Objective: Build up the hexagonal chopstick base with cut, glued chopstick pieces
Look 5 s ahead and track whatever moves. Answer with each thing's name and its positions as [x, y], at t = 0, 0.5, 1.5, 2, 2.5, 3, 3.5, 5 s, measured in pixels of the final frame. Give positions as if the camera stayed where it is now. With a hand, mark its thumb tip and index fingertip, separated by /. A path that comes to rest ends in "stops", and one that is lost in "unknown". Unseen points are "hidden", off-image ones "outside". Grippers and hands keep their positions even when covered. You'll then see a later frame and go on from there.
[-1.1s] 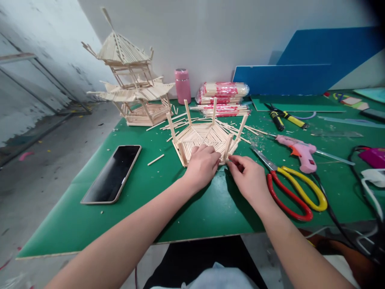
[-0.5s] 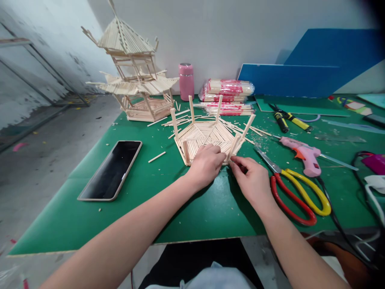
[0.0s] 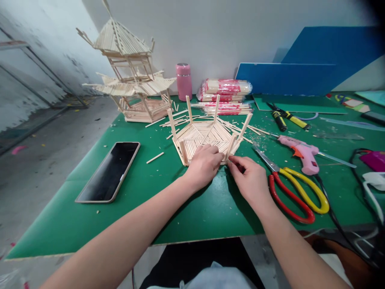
left hand: [221, 159]/[221, 164] [194, 177]/[192, 181] [188, 160]/[189, 162] [188, 162]/[189, 163] [187, 162]/[189, 166] [187, 162]/[190, 164] [187, 163]/[190, 163] [186, 161]/[186, 162]
right hand: [231, 163]/[227, 159] [234, 165]/[229, 161] [233, 166]/[227, 163] [219, 168]/[214, 168] [192, 160]/[193, 165] [193, 160]/[194, 165] [192, 160]/[194, 165] [227, 161]/[226, 160]

